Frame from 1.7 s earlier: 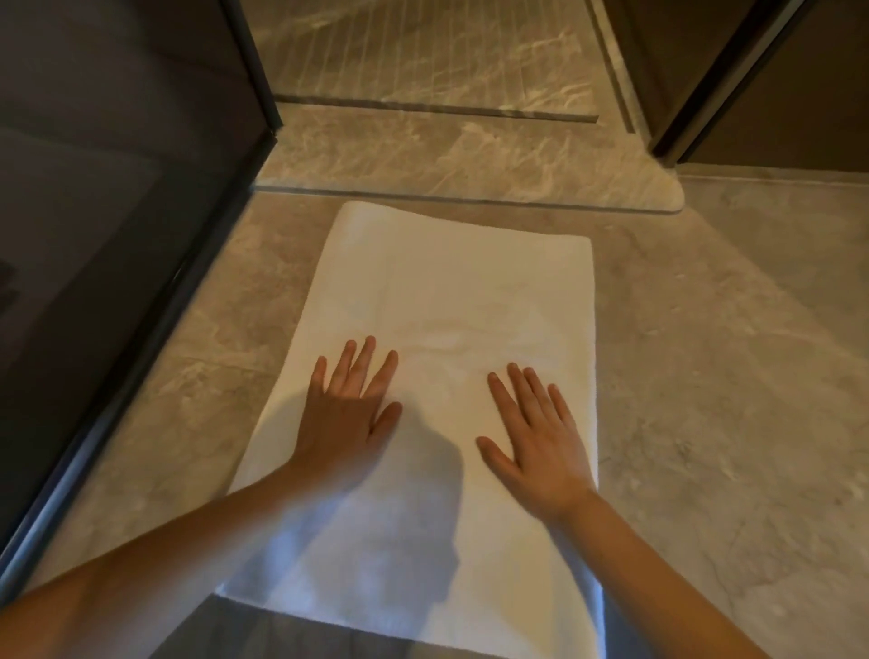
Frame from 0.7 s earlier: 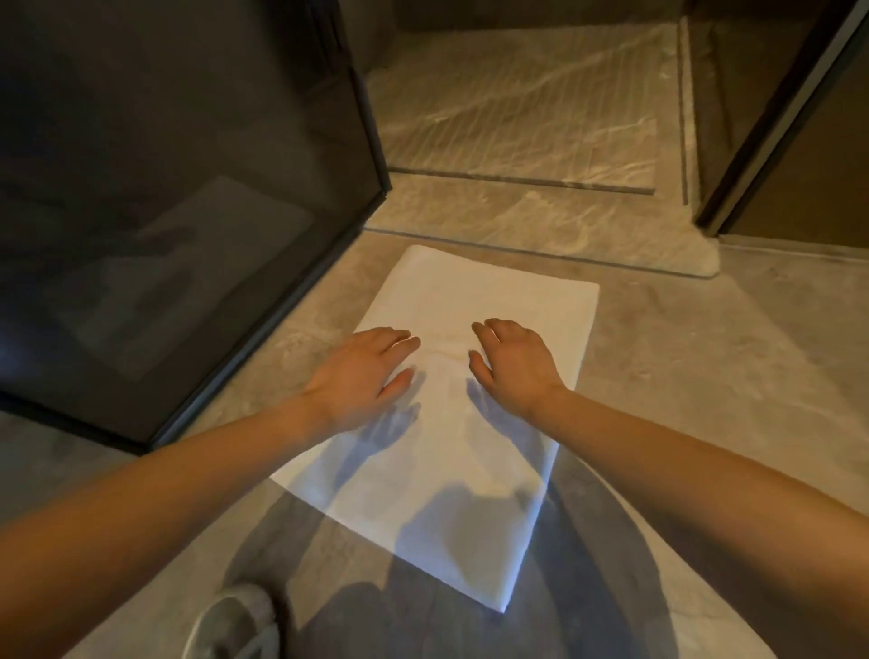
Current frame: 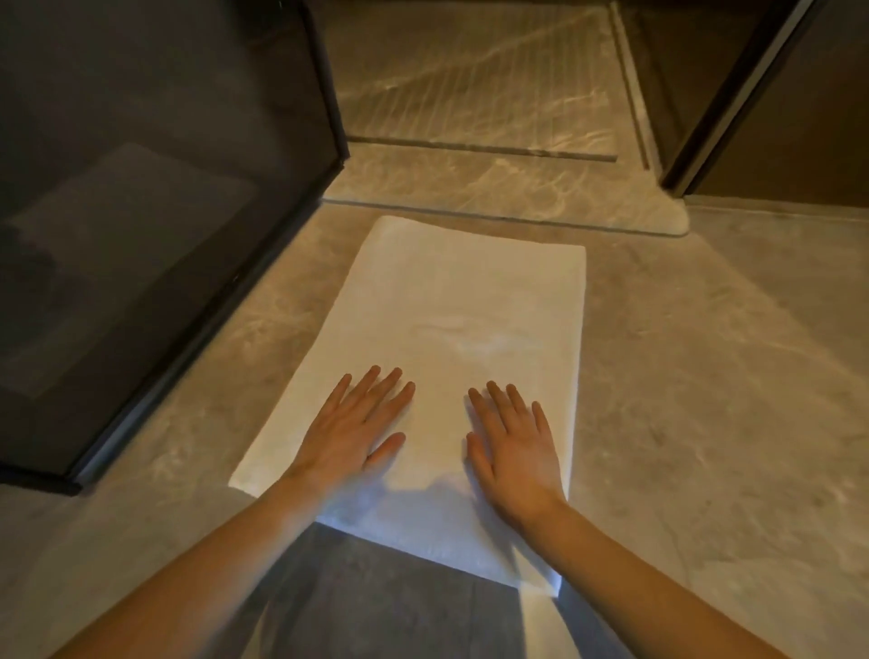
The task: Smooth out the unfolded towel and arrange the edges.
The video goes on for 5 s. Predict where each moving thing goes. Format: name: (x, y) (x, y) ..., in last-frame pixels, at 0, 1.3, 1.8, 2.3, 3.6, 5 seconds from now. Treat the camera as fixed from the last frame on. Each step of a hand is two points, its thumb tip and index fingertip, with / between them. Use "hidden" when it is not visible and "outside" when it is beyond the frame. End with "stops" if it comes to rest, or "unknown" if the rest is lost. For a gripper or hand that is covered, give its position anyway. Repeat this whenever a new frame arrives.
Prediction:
white towel: (437, 380) (460, 383) (455, 384) (454, 372) (429, 411) (559, 421)
left hand: (402, 432)/(408, 387) (295, 472)/(268, 443) (297, 462)/(282, 446) (309, 449)/(300, 413) (480, 447)/(468, 386) outside/(860, 423)
right hand: (472, 431)/(473, 387) (369, 448)/(359, 407) (366, 447)/(360, 408) (318, 347)/(307, 330) (497, 325)/(477, 271) (791, 338)/(765, 262)

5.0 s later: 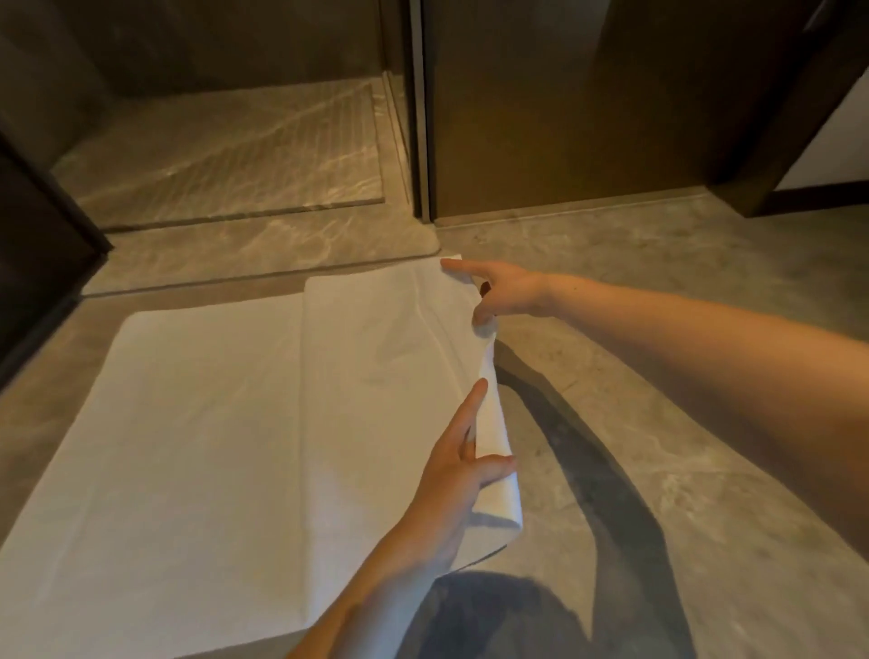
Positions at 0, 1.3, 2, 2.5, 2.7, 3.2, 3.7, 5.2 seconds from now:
white towel: (278, 455) (395, 434) (390, 434) (382, 427) (379, 411) (379, 411) (384, 392) (372, 400)
left hand: (518, 449)/(484, 381) (651, 510)/(611, 447) (608, 476)/(601, 429) (569, 484)/(559, 442) (568, 488)/(557, 445) (517, 374)/(511, 339) (515, 382)/(510, 346) (515, 381)/(507, 347)
right hand: (470, 322)/(441, 265) (594, 390)/(575, 336) (593, 387)/(573, 336) (578, 376)/(577, 328) (548, 390)/(545, 357) (551, 392)/(546, 359) (555, 271)/(546, 278) (512, 303)/(515, 280)

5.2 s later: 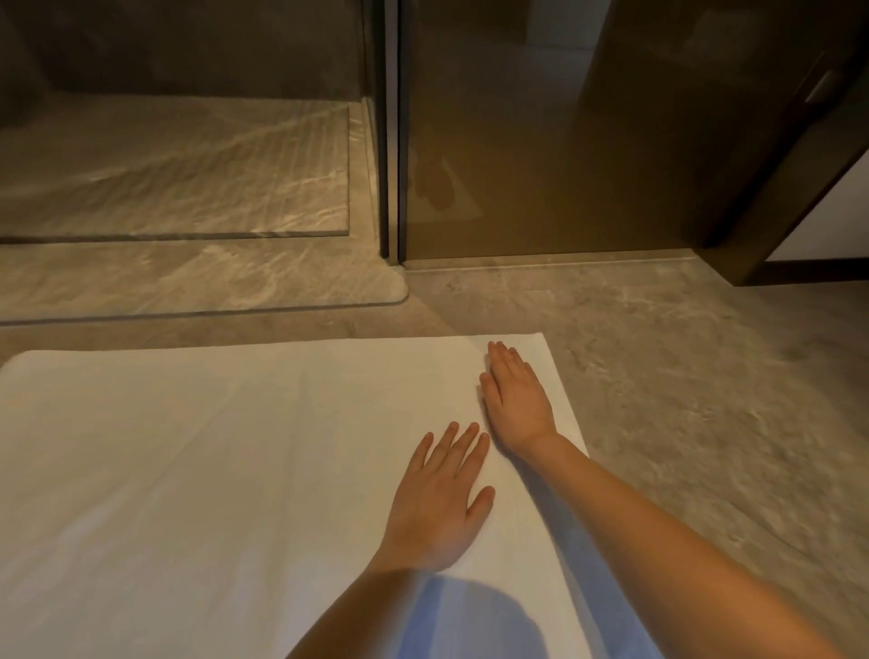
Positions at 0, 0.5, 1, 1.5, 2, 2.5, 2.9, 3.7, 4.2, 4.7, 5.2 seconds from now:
left hand: (489, 483)/(481, 431) (378, 439)/(388, 409) outside (1, 427)/(34, 371) (62, 400)/(75, 353) (70, 407)/(66, 361) (14, 419)/(12, 373) (20, 404)/(15, 362) outside outside outside
right hand: (489, 374)/(493, 345) (447, 414)/(441, 390) (102, 389)/(114, 342) (40, 394)/(57, 349) (95, 386)/(111, 353) (100, 399)/(123, 359) (67, 404)/(93, 363) (144, 383)/(163, 349) (147, 372)/(173, 337) (21, 467)/(54, 418) (182, 454)/(210, 409)

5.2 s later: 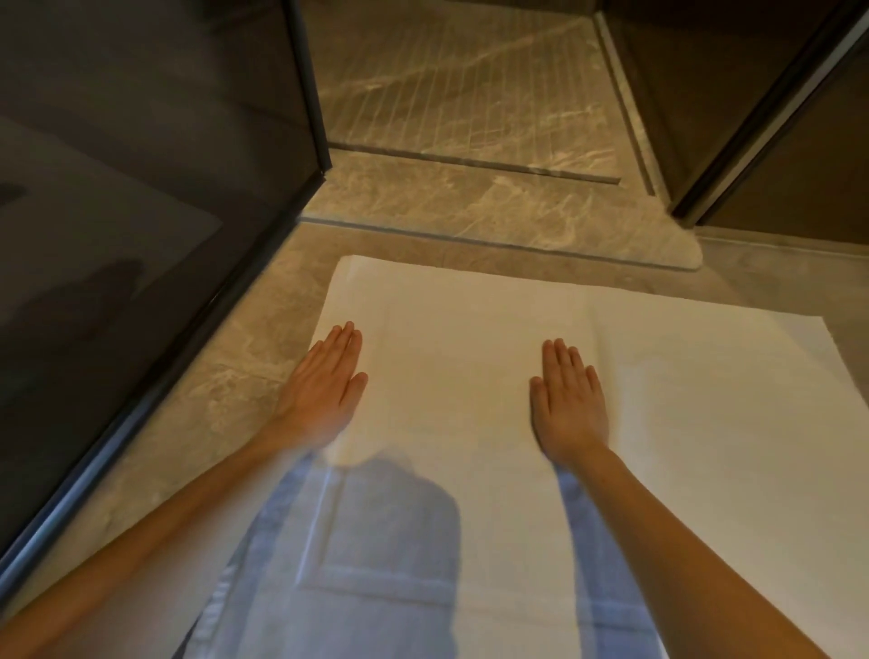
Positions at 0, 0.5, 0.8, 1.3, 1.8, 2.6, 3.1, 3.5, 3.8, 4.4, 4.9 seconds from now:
left hand: (360, 370)/(352, 330) (405, 428)/(409, 382) (392, 434)/(391, 387) (351, 439)/(343, 388) (402, 509)/(406, 457) (393, 573)/(393, 504) (398, 586)/(397, 516) (339, 579)/(324, 508) (338, 581)/(322, 510) (414, 548)/(397, 474) (564, 419)/(565, 371)
right hand: (543, 378)/(556, 343) (418, 412)/(428, 373) (457, 425)/(466, 381) (529, 441)/(546, 397) (411, 494)/(426, 443) (461, 548)/(478, 488) (420, 576)/(437, 512) (475, 578)/(488, 515) (525, 584)/(536, 520) (542, 559)/(557, 501) (595, 410)/(602, 369)

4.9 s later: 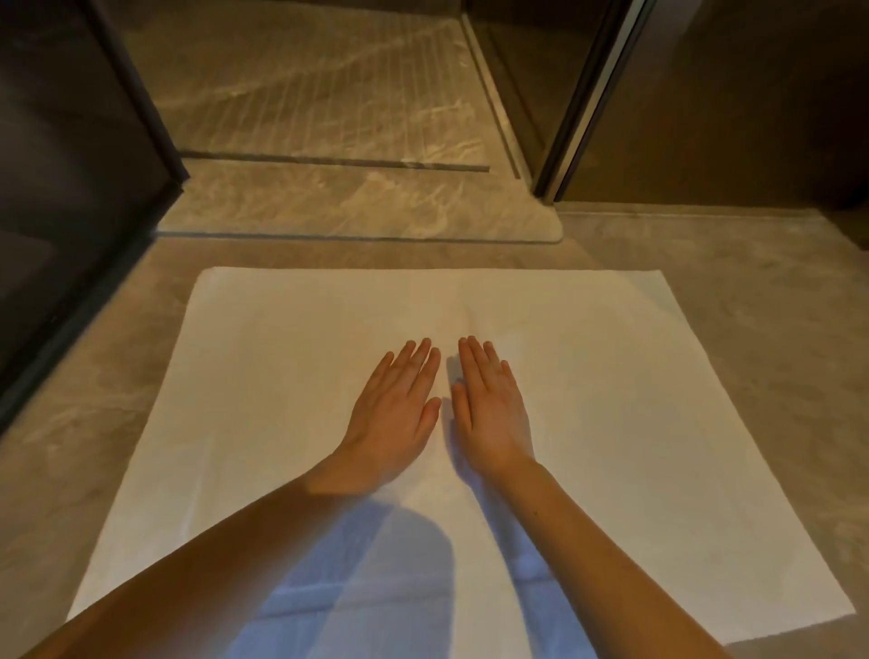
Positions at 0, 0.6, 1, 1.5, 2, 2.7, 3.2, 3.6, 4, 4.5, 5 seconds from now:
left hand: (435, 394)/(433, 348) (441, 322)/(439, 284) (443, 317)/(442, 281) (446, 317)/(439, 283) (449, 320)/(442, 286) (436, 407)/(430, 361) (438, 409)/(431, 363) (455, 466)/(453, 421) (450, 502)/(447, 450) (450, 502)/(450, 448) (496, 582)/(496, 519)
right hand: (461, 380)/(466, 340) (418, 305)/(422, 283) (448, 308)/(449, 282) (533, 309)/(534, 282) (533, 296)/(540, 273) (464, 392)/(464, 354) (567, 384)/(576, 352) (517, 411)/(523, 374) (472, 480)/(475, 431) (620, 477)/(625, 435) (515, 556)/(518, 499)

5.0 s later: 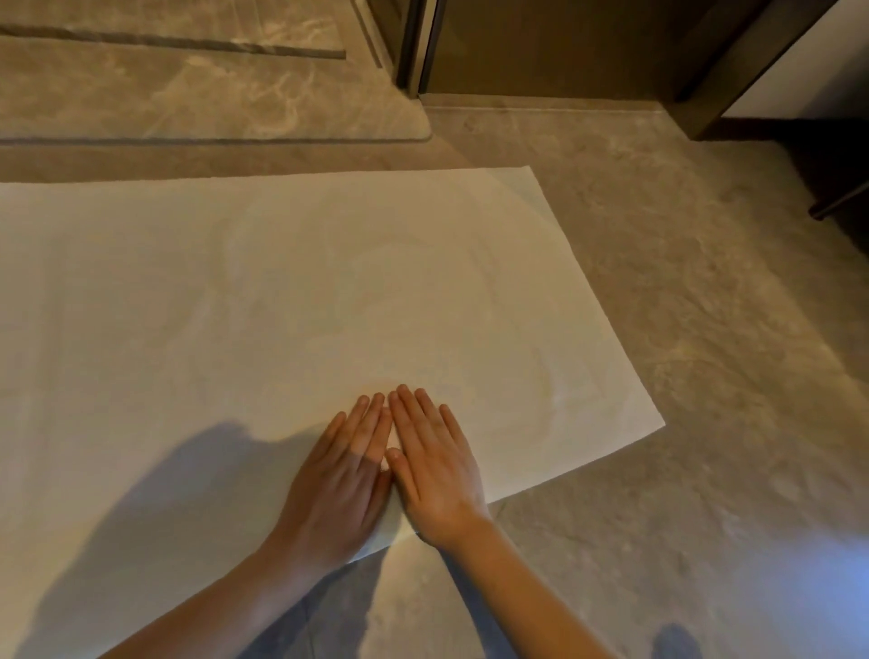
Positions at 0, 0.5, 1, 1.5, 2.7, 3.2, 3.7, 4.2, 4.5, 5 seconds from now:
left hand: (383, 471)/(378, 417) (389, 467)/(381, 413) (379, 453)/(396, 401) (232, 271)/(211, 222) (186, 256)/(169, 214) (200, 265)/(187, 222) (137, 320)/(135, 279) (132, 360)/(119, 308) (239, 342)/(232, 304) (286, 337)/(279, 298)
right hand: (396, 444)/(397, 395) (505, 415)/(508, 371) (470, 395)/(471, 348) (274, 272)/(273, 230) (269, 195)/(283, 167) (368, 241)/(374, 210) (248, 274)/(256, 237) (245, 334)/(245, 288) (290, 329)/(290, 283) (411, 300)/(413, 264)

